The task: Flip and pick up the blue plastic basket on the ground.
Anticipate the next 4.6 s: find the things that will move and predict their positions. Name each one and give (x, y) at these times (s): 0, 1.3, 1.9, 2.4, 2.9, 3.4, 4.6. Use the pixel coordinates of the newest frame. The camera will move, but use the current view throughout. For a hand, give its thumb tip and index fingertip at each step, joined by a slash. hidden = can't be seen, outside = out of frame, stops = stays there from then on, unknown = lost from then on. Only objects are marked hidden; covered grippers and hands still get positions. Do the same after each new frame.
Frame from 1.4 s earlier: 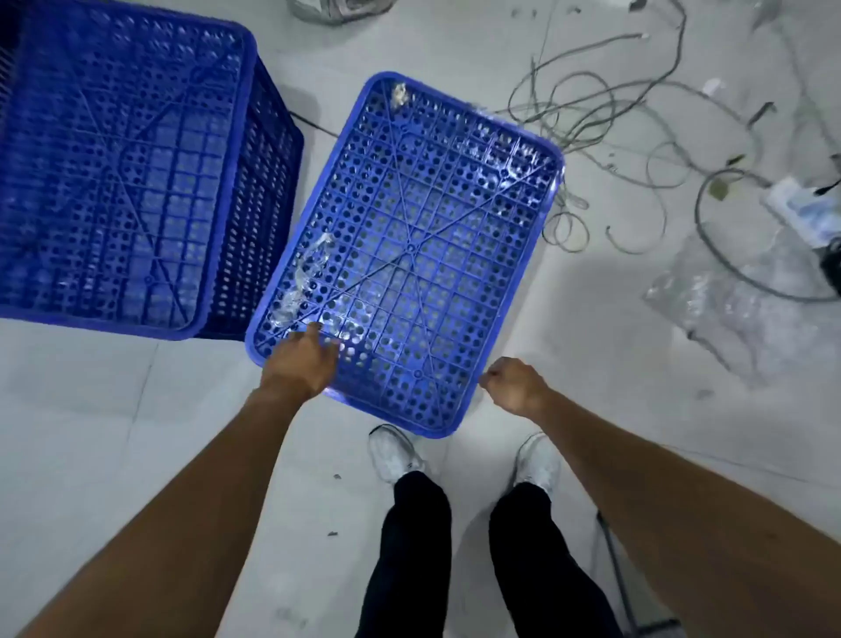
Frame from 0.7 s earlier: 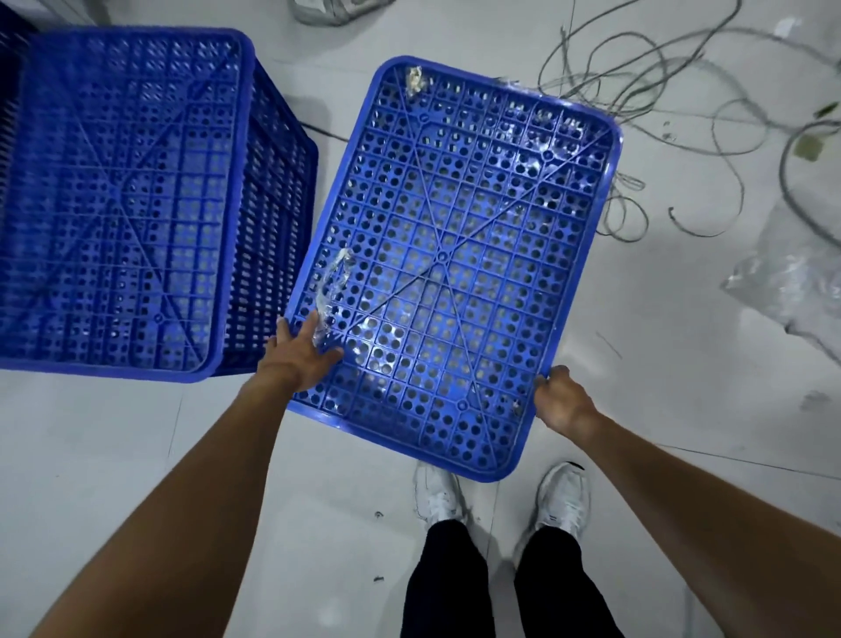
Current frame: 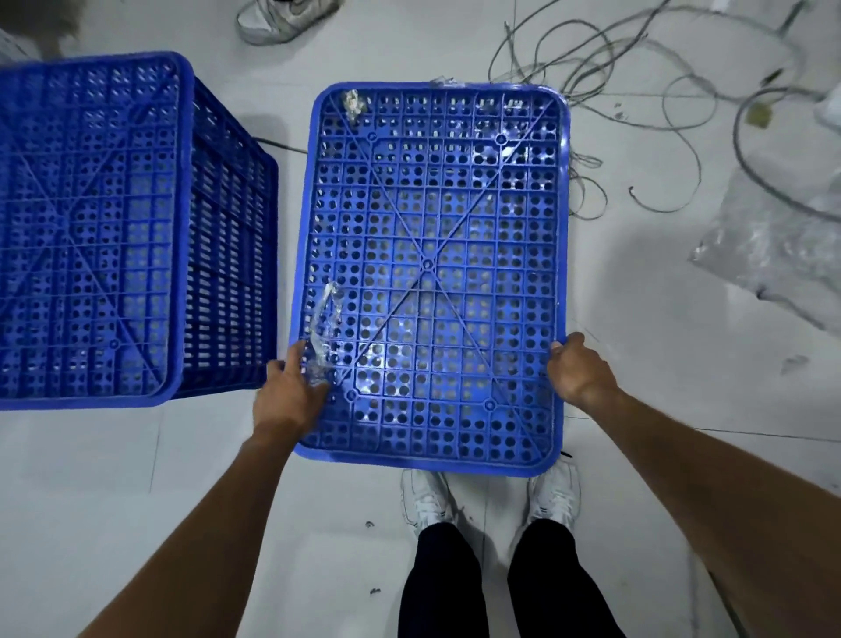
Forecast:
blue plastic basket: (430, 270) (437, 284) (387, 296) (373, 315) (334, 322) (341, 314) (575, 328)
left hand: (328, 380)/(301, 342) (358, 407)/(334, 385) (479, 334)/(455, 349) (417, 327)/(376, 340) (307, 354)/(271, 336) (243, 346)/(227, 363) (438, 360)/(423, 356)
right hand: (556, 346)/(568, 351) (592, 341)/(606, 360) (500, 349)/(531, 353) (411, 379)/(426, 357) (402, 362)/(422, 353) (472, 378)/(494, 380) (707, 362)/(689, 419)

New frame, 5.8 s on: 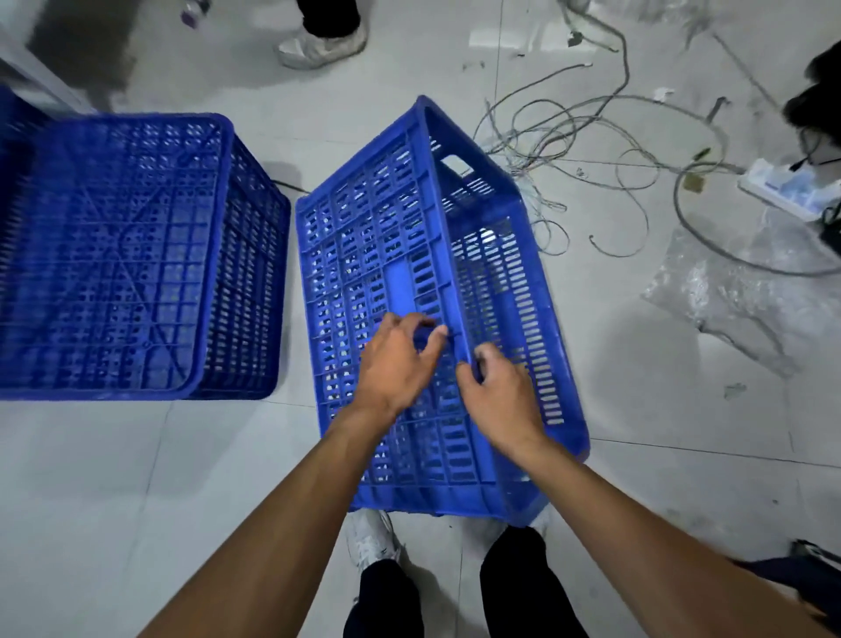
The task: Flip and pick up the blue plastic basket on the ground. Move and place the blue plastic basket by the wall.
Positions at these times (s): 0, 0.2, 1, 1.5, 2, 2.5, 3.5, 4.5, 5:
blue plastic basket: (434, 316) (413, 329) (385, 349) (380, 343) (384, 345) (401, 360) outside hidden outside
left hand: (442, 325)/(432, 322) (398, 323)/(385, 318) (292, 368)/(273, 374) (278, 367)/(270, 388) (282, 372)/(263, 374) (264, 393)/(239, 400) unknown
right hand: (460, 363)/(475, 374) (409, 376)/(426, 386) (445, 347)/(452, 346) (475, 302)/(495, 300) (473, 290)/(490, 296) (522, 278)/(540, 286) outside unknown

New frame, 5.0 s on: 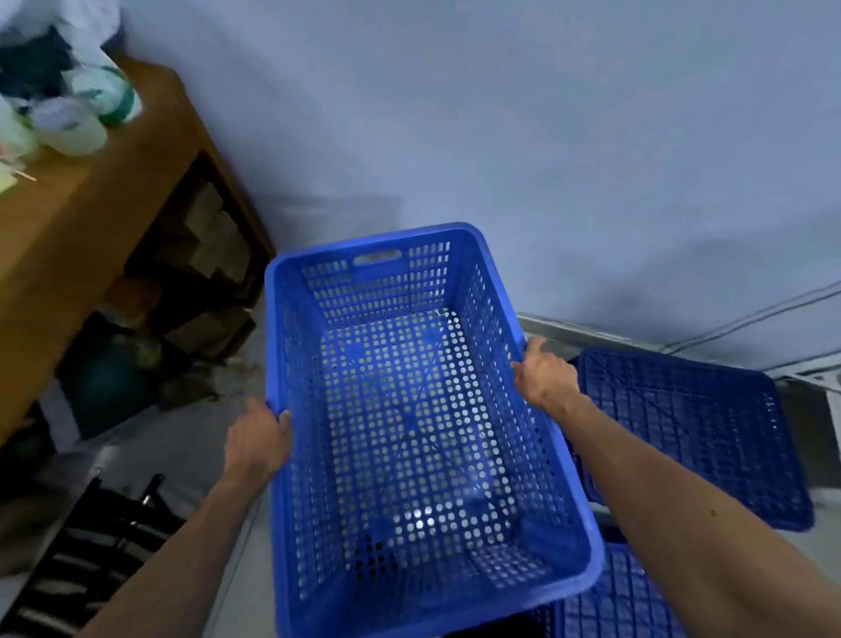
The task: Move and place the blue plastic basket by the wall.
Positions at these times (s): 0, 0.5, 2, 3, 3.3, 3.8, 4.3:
blue plastic basket: (414, 428) (419, 375) (398, 355) (408, 352) (412, 344) (415, 338) (433, 305)
left hand: (287, 411)/(265, 418) (344, 417)/(327, 428) (384, 404)/(366, 412) (350, 404)/(358, 402) (358, 396)/(364, 394) (377, 401)/(382, 383) (431, 429)/(426, 404)
right hand: (516, 360)/(530, 354) (477, 318)/(478, 312) (444, 349)/(443, 326) (447, 440)/(443, 424) (459, 426)/(454, 414) (472, 427)/(470, 412) (537, 465)/(533, 444)

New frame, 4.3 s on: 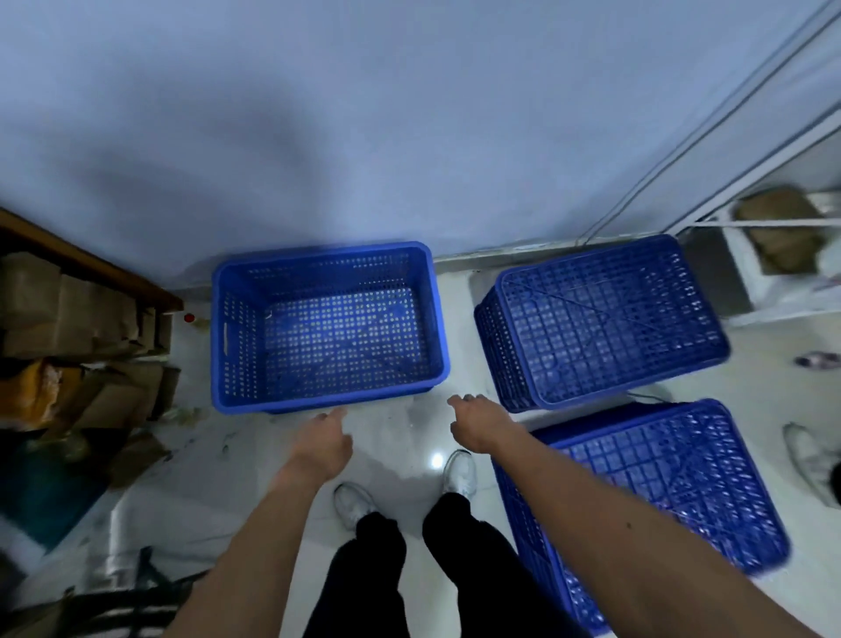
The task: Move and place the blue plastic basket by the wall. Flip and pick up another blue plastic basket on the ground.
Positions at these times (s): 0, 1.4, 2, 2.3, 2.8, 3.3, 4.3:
blue plastic basket: (650, 500) (650, 500) (650, 500) (650, 500) (613, 482) (608, 510) outside
left hand: (347, 432)/(339, 406) outside (647, 521)/(630, 506) (615, 480)/(615, 464) (582, 453)/(612, 439) (584, 477)/(623, 468) (635, 613)/(665, 607)
right hand: (461, 422)/(456, 401) outside outside outside (656, 608)/(652, 614) outside outside

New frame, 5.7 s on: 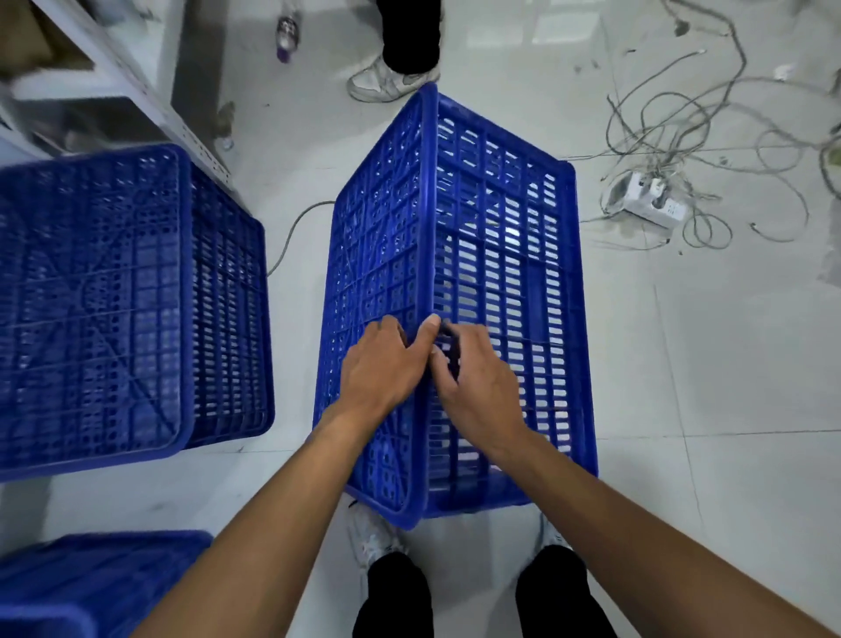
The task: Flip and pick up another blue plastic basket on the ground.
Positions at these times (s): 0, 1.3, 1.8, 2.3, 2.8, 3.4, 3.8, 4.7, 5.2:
blue plastic basket: (449, 309) (406, 318) (494, 315) (571, 307) (523, 319) (453, 333) (397, 352) (358, 346) (366, 350)
left hand: (438, 316)/(406, 348) (314, 350)/(297, 356) (397, 347)/(387, 350) (468, 333)/(445, 342) (554, 300)/(548, 307) (400, 325)/(378, 329) (297, 362)/(281, 373) (265, 361)/(250, 379) (266, 355)/(251, 370)
right hand: (432, 345)/(444, 325) (506, 317)/(512, 339) (603, 318)/(599, 345) (682, 324)/(677, 349) (596, 337)/(601, 342) (445, 364)/(455, 355) (495, 366)/(499, 346) (471, 307)/(486, 315) (476, 299)/(492, 307)

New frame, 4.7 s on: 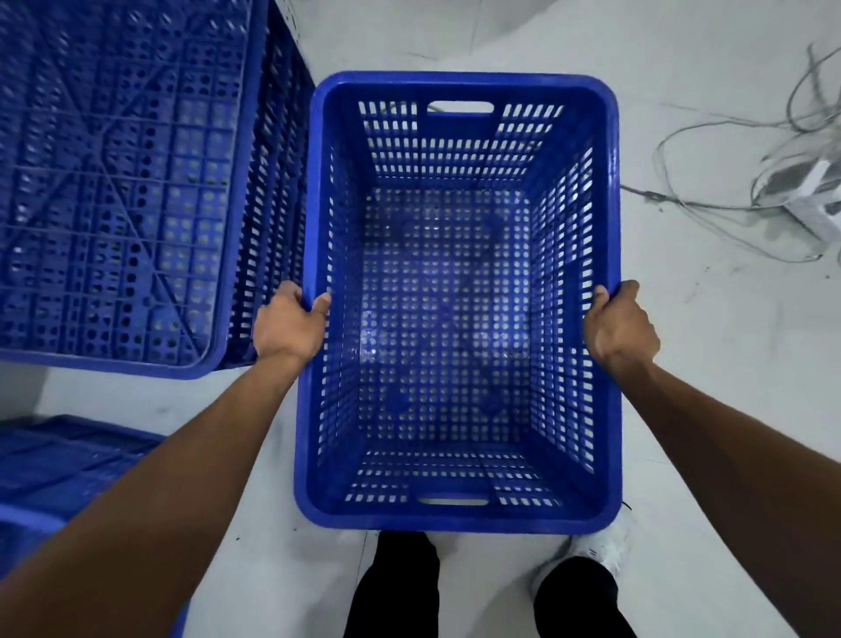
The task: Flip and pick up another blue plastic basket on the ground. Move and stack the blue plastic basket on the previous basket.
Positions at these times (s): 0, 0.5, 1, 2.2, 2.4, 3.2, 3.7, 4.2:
blue plastic basket: (456, 305) (467, 314) (550, 383) hidden hidden hidden hidden outside
left hand: (327, 292)/(303, 309) (331, 285)/(308, 299) (327, 316)/(288, 349) unknown
right hand: (608, 288)/(618, 302) (626, 281)/(636, 296) (824, 302)/(816, 324) unknown

